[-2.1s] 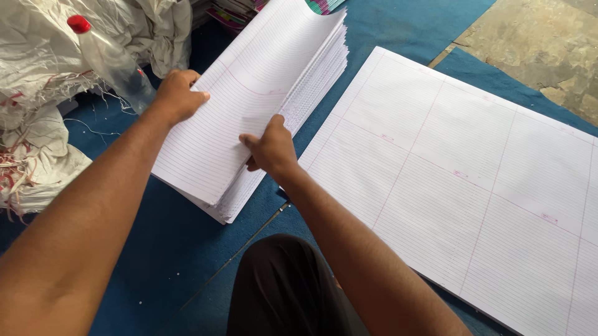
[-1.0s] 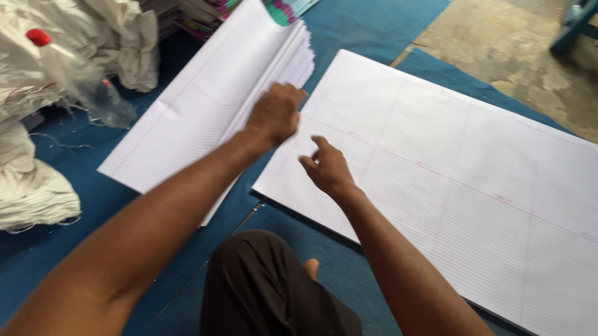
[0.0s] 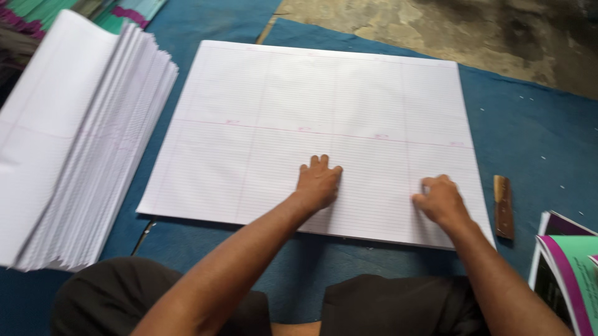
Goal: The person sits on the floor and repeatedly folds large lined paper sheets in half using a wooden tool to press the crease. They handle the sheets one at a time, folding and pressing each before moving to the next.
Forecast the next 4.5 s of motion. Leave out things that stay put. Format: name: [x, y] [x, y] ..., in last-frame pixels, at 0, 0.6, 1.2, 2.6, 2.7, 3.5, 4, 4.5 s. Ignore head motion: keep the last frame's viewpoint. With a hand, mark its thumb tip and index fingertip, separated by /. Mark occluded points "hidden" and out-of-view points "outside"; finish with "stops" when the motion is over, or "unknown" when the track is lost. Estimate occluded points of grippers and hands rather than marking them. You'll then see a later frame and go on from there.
left hand: [331, 185]/[335, 176] [410, 200]/[415, 193] [456, 195]/[450, 188] [471, 121]/[444, 120] [471, 123]/[443, 119] [466, 133]/[440, 108] [472, 129]/[456, 128] [471, 130]/[457, 127]
right hand: [412, 198]/[423, 186] [483, 218]/[490, 219] [496, 226]/[501, 242] [478, 244]/[499, 252] stops

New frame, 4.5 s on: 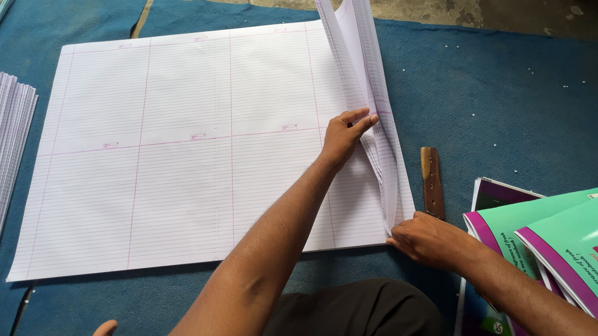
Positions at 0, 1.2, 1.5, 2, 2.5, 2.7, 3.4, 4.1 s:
left hand: [375, 118]/[367, 113] [379, 121]/[371, 112] [379, 121]/[371, 113] [371, 126]/[362, 102] [379, 117]/[370, 114] [377, 118]/[369, 114] [374, 118]/[370, 126] [372, 109]/[372, 114]
right hand: [388, 246]/[411, 251] [389, 246]/[413, 252] [390, 247]/[412, 253] [390, 246]/[413, 253] [388, 244]/[410, 252] [388, 245]/[410, 251] [405, 243]/[434, 243] [390, 128]/[384, 140]

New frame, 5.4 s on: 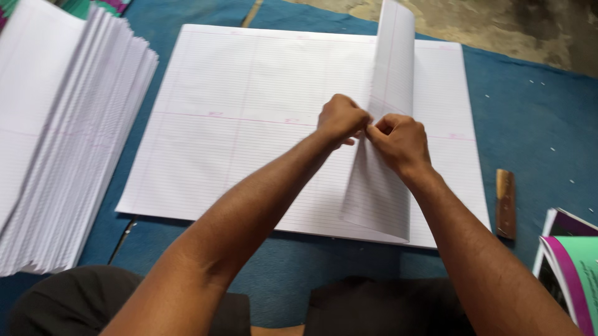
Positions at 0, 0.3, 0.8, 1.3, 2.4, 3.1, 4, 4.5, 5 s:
large lined paper sheets: [360, 126] [330, 122] [257, 125] [233, 124] [227, 124] [231, 122] [221, 126] [226, 126] [227, 125]
flat wooden creasing tool: [505, 203] [505, 203] [505, 203] [505, 203] [505, 203] [505, 203] [505, 203] [501, 215] [475, 169]
left hand: [366, 119]/[362, 123] [296, 131]/[293, 133] [200, 136]/[192, 136] [162, 133]/[154, 134] [147, 135]/[143, 134] [256, 166]/[245, 136] [247, 167]/[249, 120] [250, 172]/[251, 123] [251, 169]/[253, 122]
right hand: [367, 128]/[374, 137] [349, 148]/[368, 126] [298, 154]/[326, 123] [277, 154]/[299, 120] [277, 140]/[292, 116] [277, 142]/[294, 120] [384, 165]/[385, 153] [493, 208]/[512, 211] [467, 177]/[476, 172]

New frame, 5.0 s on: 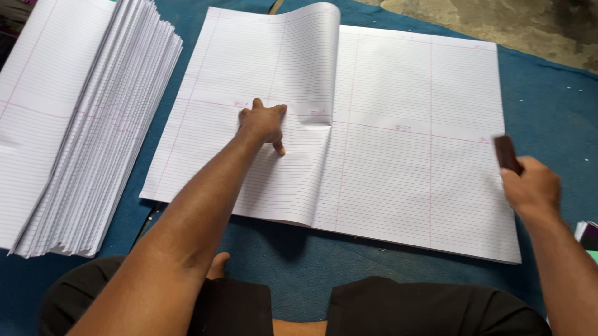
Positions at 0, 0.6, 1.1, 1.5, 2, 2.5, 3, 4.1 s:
flat wooden creasing tool: [511, 165] [325, 140] [325, 125] [329, 70] [339, 31] [337, 48] [327, 104] [330, 216]
left hand: [283, 155]/[285, 107] [281, 155]/[284, 107] [282, 155]/[283, 109] [278, 158]/[282, 112] [275, 161]/[281, 114] [278, 160]/[282, 115] [280, 159]/[281, 113] [287, 154]/[272, 128]
right hand: [505, 173]/[514, 168] [333, 148]/[324, 130] [333, 135]/[327, 116] [339, 78]/[334, 59] [347, 42]/[348, 26] [341, 59]/[341, 39] [336, 113]/[330, 96] [339, 222]/[322, 207]

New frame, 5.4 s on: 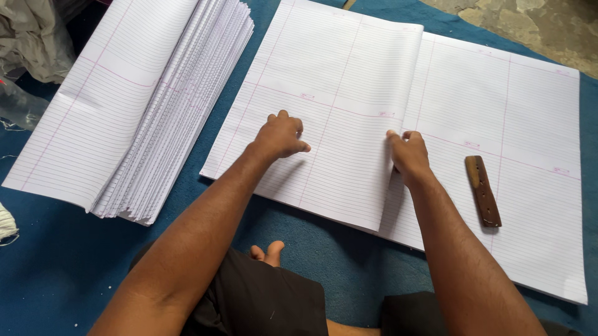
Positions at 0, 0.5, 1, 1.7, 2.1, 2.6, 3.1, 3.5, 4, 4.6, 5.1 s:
large lined paper sheets: [322, 104] [346, 114] [368, 125] [348, 114] [338, 110] [330, 112] [329, 113] [330, 113] [328, 109] stops
flat wooden creasing tool: [483, 191] [483, 191] [483, 191] [483, 191] [483, 191] [483, 191] [483, 191] [483, 191] [483, 191] [480, 193] [385, 145]
left hand: [311, 151]/[298, 136] [286, 126]/[271, 117] [282, 123]/[279, 122] [279, 121]/[280, 119] [286, 117]/[285, 117] [294, 122]/[285, 119] [291, 122]/[284, 119] [289, 120]/[284, 122] [293, 120]/[296, 127] [325, 145]/[326, 108] [326, 148]/[330, 107]
right hand: [393, 133]/[405, 137] [419, 135]/[414, 141] [443, 149]/[441, 151] [358, 150]/[388, 120] [329, 140]/[350, 115] [326, 133]/[341, 112] [333, 133]/[356, 108] [333, 136]/[357, 112] [348, 128]/[357, 110] [470, 197]/[487, 196] [391, 152]/[382, 134]

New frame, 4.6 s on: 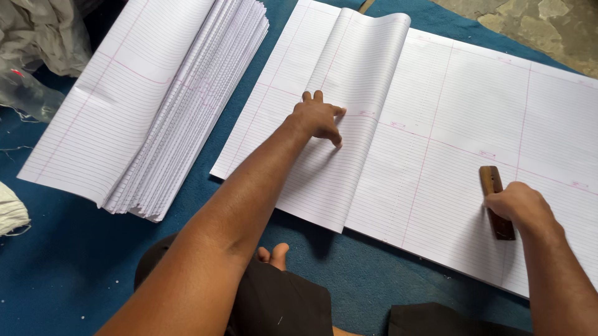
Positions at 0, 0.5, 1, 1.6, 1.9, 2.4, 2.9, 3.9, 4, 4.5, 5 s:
flat wooden creasing tool: [497, 203] [405, 152] [359, 172] [389, 78] [400, 45] [403, 43] [389, 89] [363, 230] [365, 233] [473, 204] outside
left hand: [339, 149]/[341, 112] [340, 152]/[345, 110] [322, 155]/[346, 111] [318, 160]/[341, 111] [316, 160]/[340, 111] [315, 157]/[340, 111] [318, 158]/[344, 108] [314, 140]/[320, 120] [317, 144]/[319, 122] [349, 167]/[332, 153] [365, 173]/[348, 139]
right hand: [485, 206]/[503, 205] [407, 158]/[398, 140] [357, 183]/[352, 160] [391, 94]/[390, 75] [401, 60]/[405, 42] [403, 62]/[409, 42] [389, 102]/[386, 81] [360, 230]/[342, 213] [362, 230]/[343, 214] [452, 200]/[448, 179] [597, 256]/outside

